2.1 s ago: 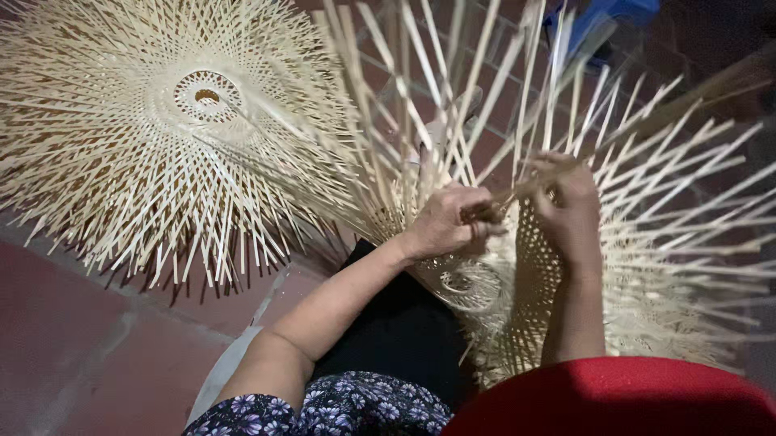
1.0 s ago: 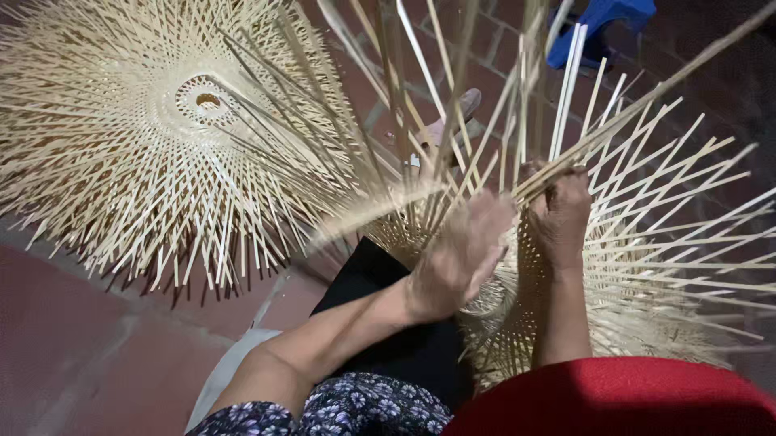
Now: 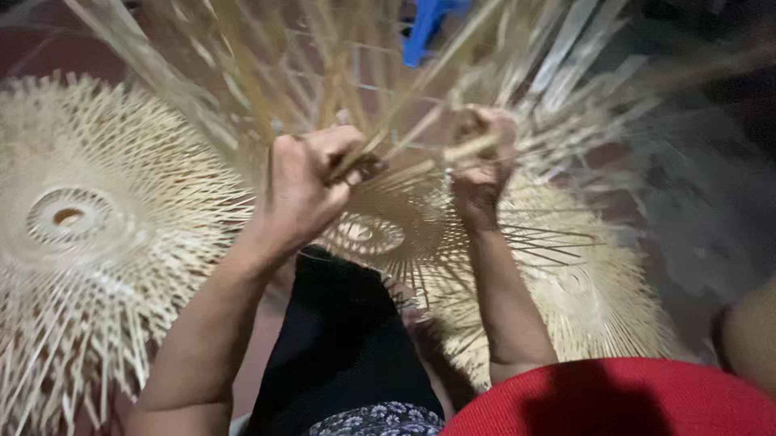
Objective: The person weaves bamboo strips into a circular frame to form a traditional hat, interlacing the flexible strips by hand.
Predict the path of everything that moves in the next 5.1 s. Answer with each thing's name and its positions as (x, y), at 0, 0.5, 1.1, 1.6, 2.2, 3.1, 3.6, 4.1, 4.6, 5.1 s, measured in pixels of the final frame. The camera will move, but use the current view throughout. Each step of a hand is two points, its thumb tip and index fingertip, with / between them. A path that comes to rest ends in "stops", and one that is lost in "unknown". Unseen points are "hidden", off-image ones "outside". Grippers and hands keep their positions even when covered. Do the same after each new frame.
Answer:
partly woven bamboo hat: (388, 194) (366, 273) (379, 275) (371, 283) stops
left hand: (352, 151)/(363, 162) (336, 228)/(326, 213) (374, 234)/(372, 223) (382, 237)/(379, 233) (383, 248)/(378, 231) (404, 253)/(396, 241) (387, 245)/(387, 238) (388, 237)/(388, 230) (406, 254)/(401, 241) (384, 229)/(380, 239)
right hand: (461, 134)/(467, 115) (399, 195)/(388, 188) (421, 199)/(413, 187) (399, 218)/(400, 205) (423, 226)/(420, 219) (390, 226)/(391, 214) (417, 202)/(426, 182) (415, 209)/(414, 202) (390, 224)/(398, 201) (446, 222)/(431, 217)

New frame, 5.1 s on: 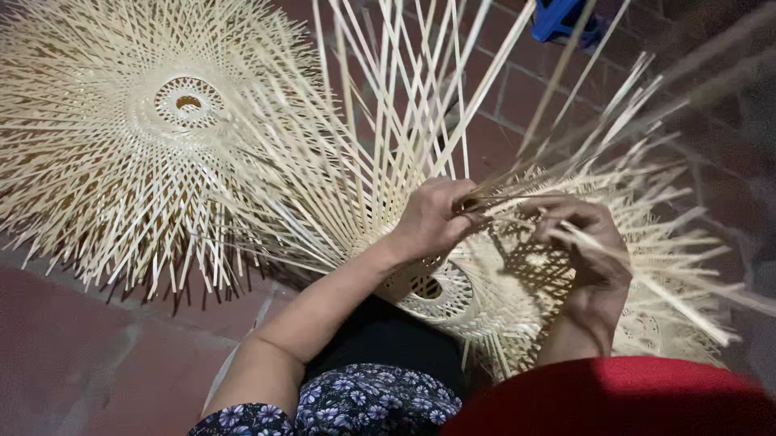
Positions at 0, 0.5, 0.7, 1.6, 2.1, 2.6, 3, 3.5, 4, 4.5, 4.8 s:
left hand: (474, 207)/(465, 215) (489, 221)/(487, 217) (496, 230)/(494, 226) (472, 221)/(481, 202) (474, 233)/(478, 217) (486, 212)/(468, 206) (482, 214)/(480, 184) (463, 200)/(445, 192) (462, 210)/(466, 210) (481, 236)/(490, 208) (471, 220)/(470, 210)
right hand: (558, 225)/(542, 214) (511, 193)/(519, 184) (487, 206)/(493, 188) (507, 191)/(510, 187) (457, 201)/(461, 191) (532, 218)/(527, 211) (504, 186)/(506, 169) (519, 187)/(513, 191) (519, 186)/(516, 181) (480, 205)/(483, 197) (564, 228)/(543, 221)

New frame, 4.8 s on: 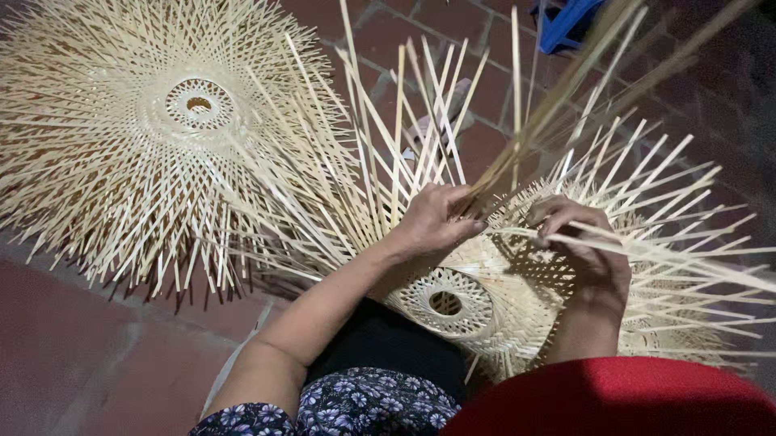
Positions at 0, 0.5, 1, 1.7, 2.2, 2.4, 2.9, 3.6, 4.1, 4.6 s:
partly woven bamboo hat: (467, 269) (468, 274) (470, 272) (467, 268) (471, 272) (470, 269) (471, 269) (471, 266) (469, 256) (595, 87)
left hand: (476, 227)/(476, 217) (493, 234)/(498, 227) (492, 235)/(490, 224) (478, 230)/(471, 221) (489, 236)/(491, 222) (485, 224)/(482, 219) (487, 234)/(488, 222) (484, 214)/(468, 217) (453, 200)/(434, 178) outside
right hand: (570, 238)/(549, 230) (500, 194)/(504, 193) (489, 211)/(476, 197) (531, 203)/(525, 191) (498, 193)/(500, 177) (512, 192)/(517, 183) (514, 195)/(510, 183) (530, 206)/(520, 206) (523, 183)/(521, 171) (634, 95)/(647, 62)

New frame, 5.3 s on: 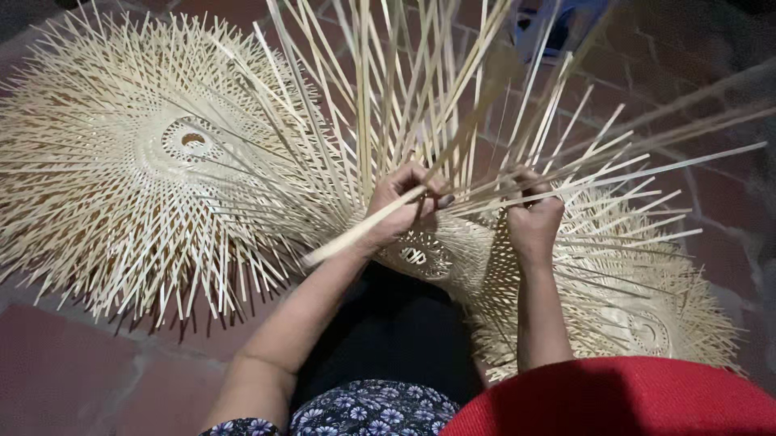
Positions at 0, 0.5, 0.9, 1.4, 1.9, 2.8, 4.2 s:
left hand: (446, 204)/(443, 187) (469, 213)/(466, 192) (474, 217)/(475, 208) (470, 223)/(470, 223) (451, 208)/(455, 203) (463, 218)/(460, 210) (474, 223)/(476, 217)
right hand: (509, 185)/(508, 171) (489, 201)/(506, 177) (485, 215)/(490, 187) (473, 214)/(487, 201) (509, 205)/(505, 188) (481, 198)/(486, 186) (479, 202)/(481, 184)

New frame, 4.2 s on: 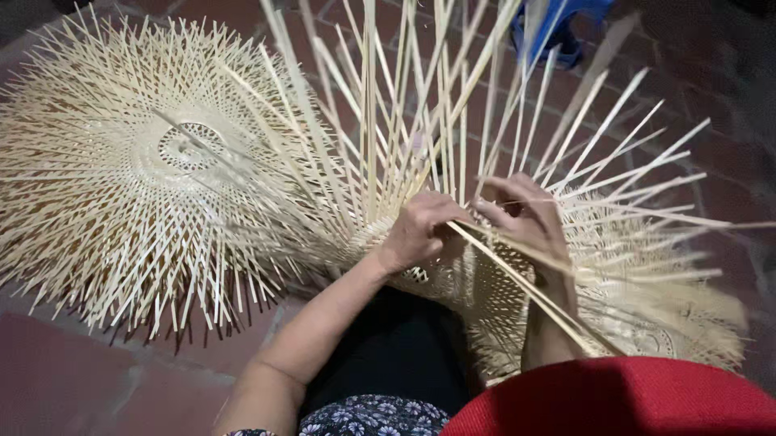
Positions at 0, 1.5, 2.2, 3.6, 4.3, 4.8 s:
left hand: (472, 230)/(474, 223) (470, 226)/(475, 219) (469, 230)/(476, 219) (457, 215)/(450, 213) (467, 216)/(463, 196) (446, 209)/(425, 178)
right hand: (477, 208)/(479, 190) (500, 196)/(502, 176) (492, 191)/(521, 144) (534, 247)/(518, 241) (493, 192)/(498, 167) (507, 192)/(500, 172)

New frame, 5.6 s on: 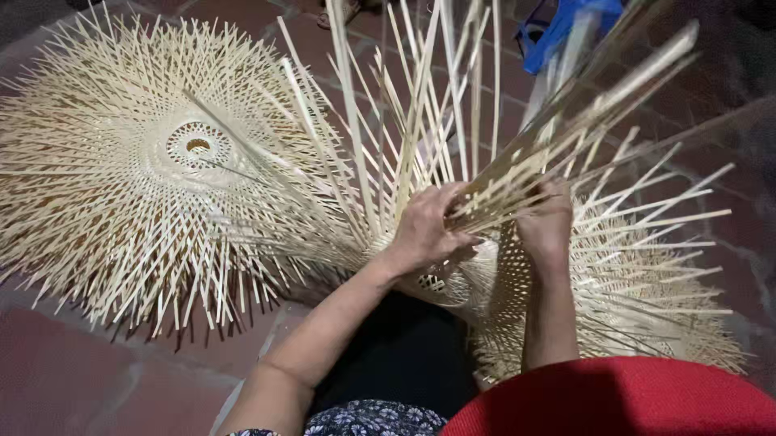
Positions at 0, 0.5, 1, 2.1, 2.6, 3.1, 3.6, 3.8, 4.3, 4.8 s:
left hand: (473, 233)/(467, 201) (461, 225)/(457, 208) (467, 235)/(465, 226) (488, 237)/(481, 232) (463, 226)/(470, 223) (481, 236)/(481, 228) (483, 228)/(481, 219) (492, 240)/(491, 231) (476, 218)/(471, 217) (481, 223)/(478, 219)
right hand: (522, 196)/(541, 169) (527, 221)/(528, 199) (515, 237)/(504, 217) (485, 208)/(486, 201) (535, 242)/(527, 224) (499, 204)/(501, 198) (511, 209)/(515, 203) (490, 203)/(499, 196) (529, 220)/(525, 202) (504, 204)/(508, 193)

